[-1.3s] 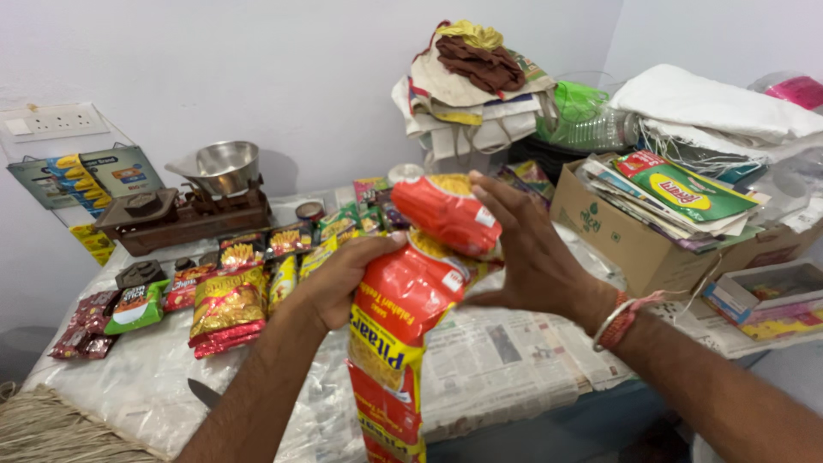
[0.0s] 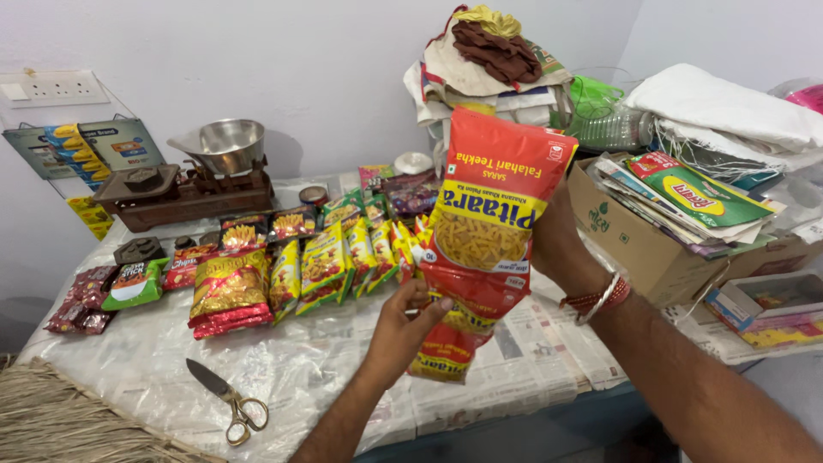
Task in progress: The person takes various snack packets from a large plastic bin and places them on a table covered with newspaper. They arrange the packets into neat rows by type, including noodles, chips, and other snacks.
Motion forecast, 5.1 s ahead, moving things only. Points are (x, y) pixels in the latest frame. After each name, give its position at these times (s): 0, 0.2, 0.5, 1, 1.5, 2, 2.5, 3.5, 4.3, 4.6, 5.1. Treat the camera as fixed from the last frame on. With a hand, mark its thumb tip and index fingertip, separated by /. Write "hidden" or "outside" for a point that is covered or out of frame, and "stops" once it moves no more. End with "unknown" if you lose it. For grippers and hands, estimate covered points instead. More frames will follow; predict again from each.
strip of red and yellow Pitaara snack packets: (478, 238) (491, 227) (496, 231) (487, 251) (473, 283) (461, 289) (437, 304) (472, 262) (485, 268) (478, 291) (479, 286)
left hand: (446, 305)/(444, 293) (449, 331)/(422, 301) (436, 325)/(419, 329) (453, 337)/(476, 348) (411, 307)/(440, 304) (404, 315)/(445, 330) (375, 334)/(408, 342) (422, 329)/(441, 328) (405, 324)/(403, 303) (394, 309)/(397, 289) (405, 381)/(412, 372)
right hand: (529, 163)/(513, 158) (535, 164)/(502, 167) (519, 182)/(492, 180) (497, 210)/(509, 171) (483, 281)/(485, 248) (469, 272)/(529, 197) (485, 269)/(506, 212) (496, 234)/(501, 213) (481, 287)/(478, 255) (480, 311)/(476, 278) (505, 241)/(523, 218)

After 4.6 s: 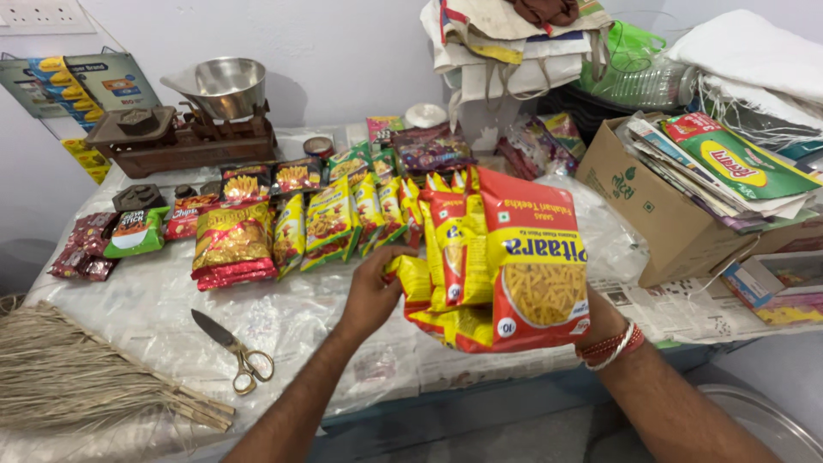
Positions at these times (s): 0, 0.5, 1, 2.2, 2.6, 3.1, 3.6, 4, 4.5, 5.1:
strip of red and yellow Pitaara snack packets: (499, 264) (497, 258) (460, 273) (470, 256) (418, 295) (385, 333) (392, 329) (425, 301) (446, 274) (422, 297)
left hand: (405, 277)/(409, 257) (414, 350)/(421, 341) (407, 326)/(418, 329) (379, 298)/(393, 302) (346, 318)/(364, 305) (317, 365)/(323, 351) (337, 373)/(348, 355) (380, 315)/(384, 300) (416, 266)/(426, 248) (365, 336)/(354, 315)
right hand: (502, 286)/(498, 250) (532, 211)/(554, 186) (467, 266)/(506, 224) (507, 225)/(536, 209) (443, 292)/(460, 246) (423, 351)/(416, 290) (425, 362)/(421, 293) (462, 291)/(479, 249) (483, 257)/(466, 261) (455, 275)/(462, 266)

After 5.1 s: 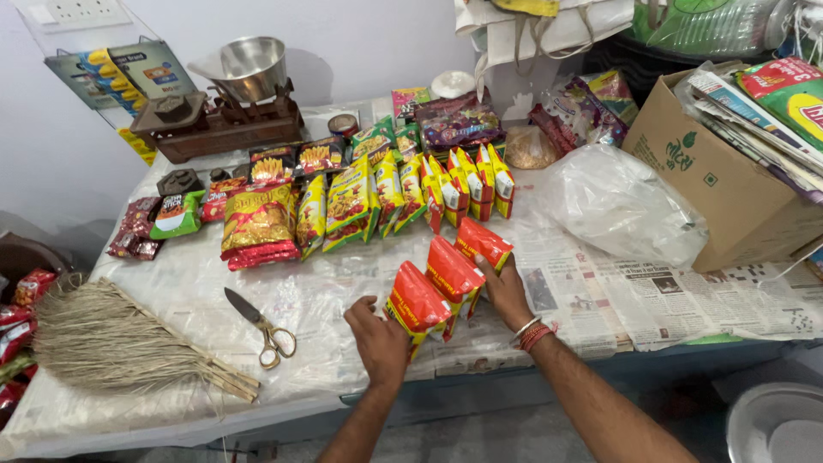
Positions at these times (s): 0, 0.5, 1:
left hand: (384, 320)/(372, 298) (427, 313)/(393, 275) (421, 264)/(381, 243)

